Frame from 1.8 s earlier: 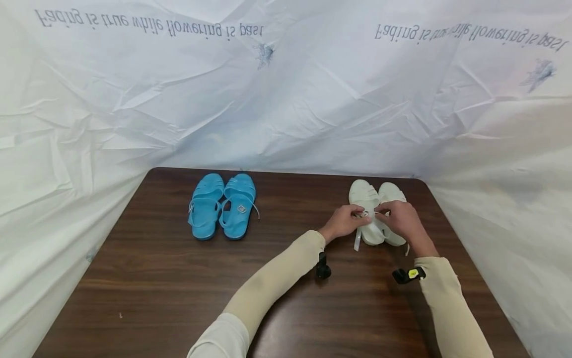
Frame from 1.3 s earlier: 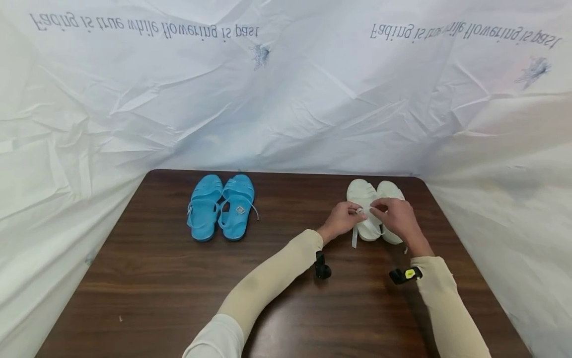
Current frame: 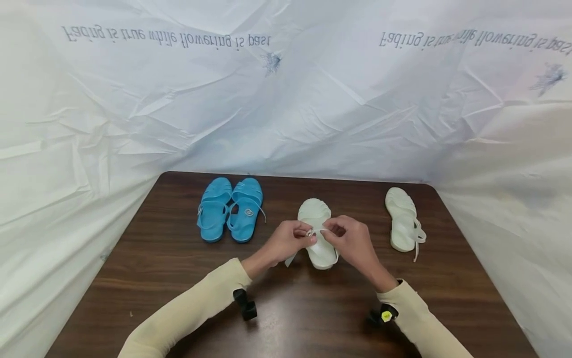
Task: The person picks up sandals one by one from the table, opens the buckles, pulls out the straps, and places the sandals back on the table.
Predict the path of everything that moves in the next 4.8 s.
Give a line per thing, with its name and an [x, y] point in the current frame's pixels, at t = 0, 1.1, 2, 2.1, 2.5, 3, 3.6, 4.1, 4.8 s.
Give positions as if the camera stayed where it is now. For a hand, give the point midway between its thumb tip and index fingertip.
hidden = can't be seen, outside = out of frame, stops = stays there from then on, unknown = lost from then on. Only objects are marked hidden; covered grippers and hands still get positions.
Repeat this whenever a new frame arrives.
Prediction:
white sandal: [317, 234] [301, 263] stops
left hand: [317, 235] [298, 273] [284, 279] [285, 283] [284, 287] [283, 285] [284, 281] stops
right hand: [325, 231] [307, 271] [292, 272] [291, 273] [291, 281] [288, 281] stops

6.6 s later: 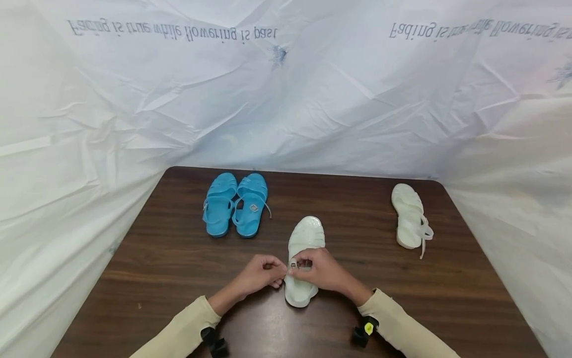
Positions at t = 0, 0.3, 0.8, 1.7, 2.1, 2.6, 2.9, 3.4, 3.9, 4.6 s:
right hand: [291, 273] [290, 273] [295, 276] [294, 274] [294, 275] [290, 272] [290, 263] [289, 259] [300, 267] [305, 268]

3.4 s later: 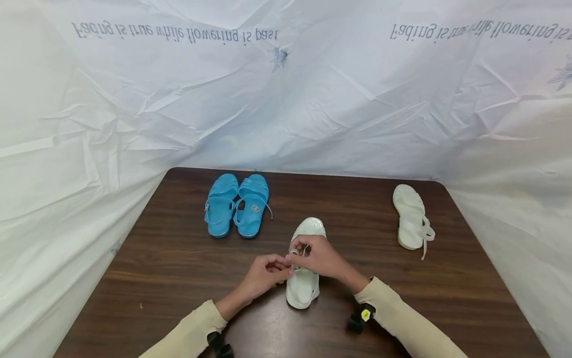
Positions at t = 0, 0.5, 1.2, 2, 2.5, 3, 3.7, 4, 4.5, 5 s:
left hand: [294, 272] [298, 274] [297, 274] [295, 274] [273, 244] [276, 245] [303, 277] [302, 278] [301, 280] [299, 275]
right hand: [290, 259] [301, 267] [306, 268] [312, 263] [287, 262] [294, 267] [305, 275] [305, 274] [303, 275] [307, 275]

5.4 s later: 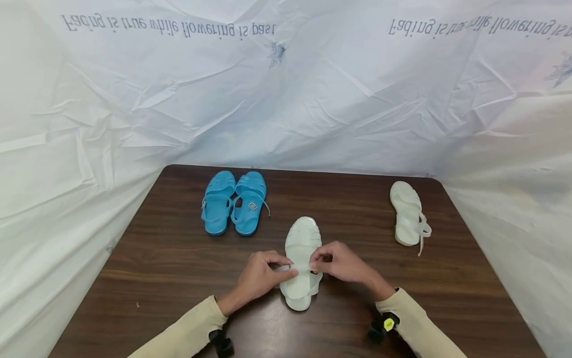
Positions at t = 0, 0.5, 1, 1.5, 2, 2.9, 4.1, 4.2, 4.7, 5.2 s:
left hand: [297, 272] [297, 271] [295, 271] [296, 271] [297, 272] [294, 270] [292, 268] [289, 265] [268, 256] [279, 260]
right hand: [312, 270] [297, 270] [303, 271] [313, 266] [297, 269] [303, 272] [315, 255] [310, 253] [284, 259] [298, 252]

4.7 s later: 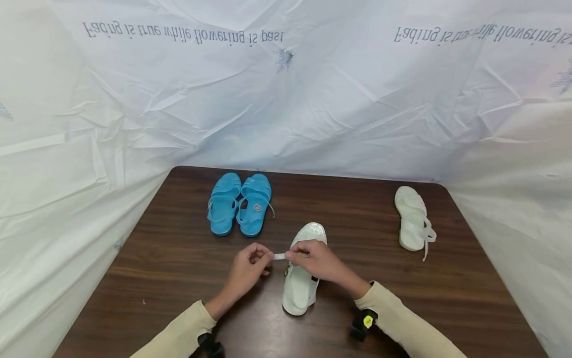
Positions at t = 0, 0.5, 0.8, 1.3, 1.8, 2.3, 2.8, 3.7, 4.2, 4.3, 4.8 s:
white sandal: [303, 268] [303, 268] [304, 268] [304, 268] [305, 270] [306, 269] [307, 269] [315, 259] [340, 232] [346, 226] [367, 214]
left hand: [273, 256] [283, 261] [291, 265] [295, 273] [297, 278] [297, 272] [298, 275] [302, 262] [326, 236] [334, 230] [358, 213]
right hand: [288, 260] [302, 254] [314, 261] [315, 285] [313, 287] [316, 285] [315, 285] [327, 275] [356, 241] [363, 234] [387, 216]

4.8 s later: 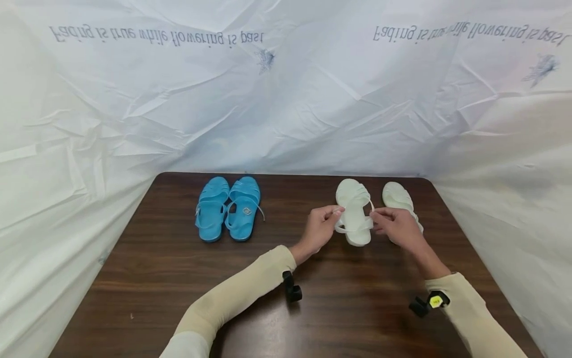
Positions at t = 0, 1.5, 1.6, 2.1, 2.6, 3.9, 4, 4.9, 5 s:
white sandal: [355, 212] [373, 213] stops
white sandal: [400, 210] [400, 210] [400, 210] [403, 213] [408, 211] [352, 209] [345, 211] [301, 242] [300, 245]
left hand: [346, 211] [370, 215] [370, 216] [369, 215] [361, 216] [362, 206] [354, 209] [304, 241] [302, 244]
right hand: [375, 213] [418, 217] [419, 220] [426, 218] [436, 210] [377, 209] [369, 212] [318, 248] [317, 251]

